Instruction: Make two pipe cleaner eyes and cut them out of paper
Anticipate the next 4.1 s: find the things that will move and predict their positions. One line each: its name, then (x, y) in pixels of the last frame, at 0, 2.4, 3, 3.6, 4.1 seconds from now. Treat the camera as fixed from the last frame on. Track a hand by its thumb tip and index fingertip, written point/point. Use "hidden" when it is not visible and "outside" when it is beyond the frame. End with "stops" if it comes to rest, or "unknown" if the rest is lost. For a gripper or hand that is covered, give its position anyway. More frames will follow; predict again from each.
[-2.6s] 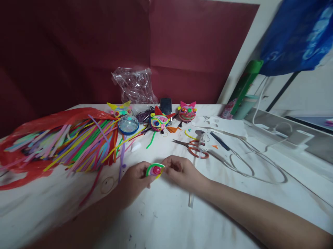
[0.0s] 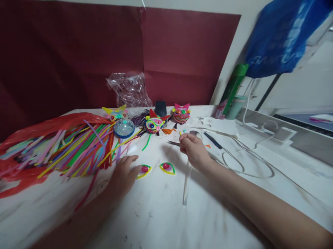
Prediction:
green and yellow pipe cleaner eye: (167, 168) (167, 168) (167, 168) (174, 163) (174, 162)
translucent white glue stick: (187, 181) (213, 128) hidden hidden hidden
left hand: (139, 164)/(139, 158) (135, 160)/(138, 160) (141, 171)/(138, 164) (140, 168)/(141, 163) (138, 169)/(140, 166)
right hand: (180, 141)/(180, 140) (222, 138)/(216, 134) (188, 151)/(185, 149) (175, 158)/(175, 161) (180, 156)/(178, 162)

